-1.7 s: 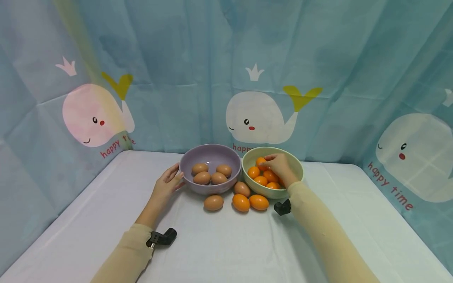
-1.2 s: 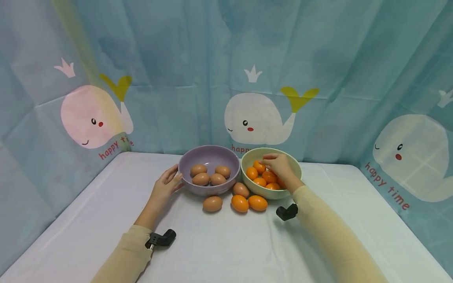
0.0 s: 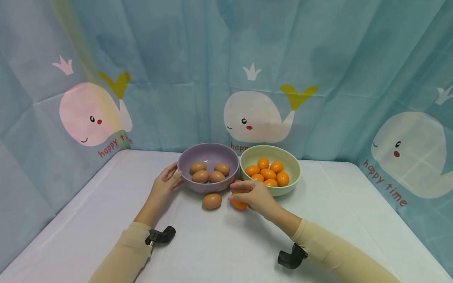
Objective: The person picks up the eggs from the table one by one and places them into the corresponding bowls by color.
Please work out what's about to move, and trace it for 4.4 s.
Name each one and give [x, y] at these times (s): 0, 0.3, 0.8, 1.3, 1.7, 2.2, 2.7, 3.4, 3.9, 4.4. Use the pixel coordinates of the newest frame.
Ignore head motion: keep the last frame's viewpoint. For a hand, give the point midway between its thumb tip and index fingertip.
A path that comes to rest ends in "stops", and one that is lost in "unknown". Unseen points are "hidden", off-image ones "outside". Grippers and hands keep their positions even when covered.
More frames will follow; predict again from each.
brown egg: [212, 201] [212, 201] [212, 201] [211, 202] [211, 204] [208, 205] [209, 202] [208, 172] [209, 161] [207, 162]
right hand: [224, 193] [217, 197] [211, 200] [211, 200] [209, 202] [206, 205] [206, 202] [204, 170] [205, 160] [204, 161]

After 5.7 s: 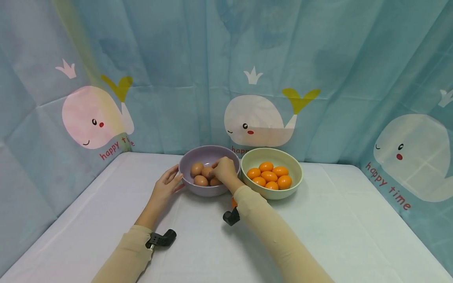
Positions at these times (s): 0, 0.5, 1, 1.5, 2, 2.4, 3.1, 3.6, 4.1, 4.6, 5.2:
orange egg: [236, 204] [236, 204] [236, 204] [236, 204] [241, 204] [238, 206] [237, 208] [238, 207] [243, 192] [257, 177] [268, 175]
right hand: [205, 174] [206, 167] [221, 183] [232, 195] [234, 199] [234, 205] [232, 209] [232, 207] [241, 193] [257, 178] [265, 172]

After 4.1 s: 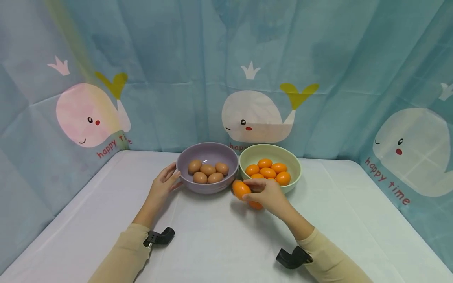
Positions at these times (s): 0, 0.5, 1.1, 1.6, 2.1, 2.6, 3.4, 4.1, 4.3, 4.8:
orange egg: [241, 189] [255, 174] [266, 172] [266, 171] [266, 172] [265, 173] [265, 179] stops
right hand: [239, 190] [255, 174] [263, 169] [264, 168] [263, 170] [263, 171] [266, 169] [266, 190] [264, 199] [262, 204]

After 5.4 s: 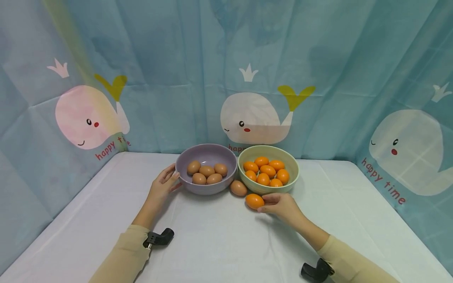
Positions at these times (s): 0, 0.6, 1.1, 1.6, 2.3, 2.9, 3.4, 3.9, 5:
orange egg: [255, 202] [244, 203] [242, 207] [245, 193] [258, 172] [258, 165] stops
right hand: [256, 206] [251, 205] [240, 207] [242, 194] [255, 171] [256, 165] [255, 166] [258, 161] [238, 200]

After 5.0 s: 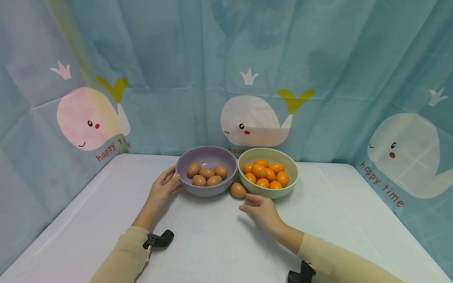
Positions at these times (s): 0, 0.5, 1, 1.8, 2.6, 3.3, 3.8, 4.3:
brown egg: [238, 190] [238, 190] [234, 193] [233, 195] [229, 178] [198, 169] [189, 170] [187, 173]
right hand: [238, 202] [237, 201] [233, 201] [228, 196] [226, 179] [192, 168] [182, 170] [182, 174]

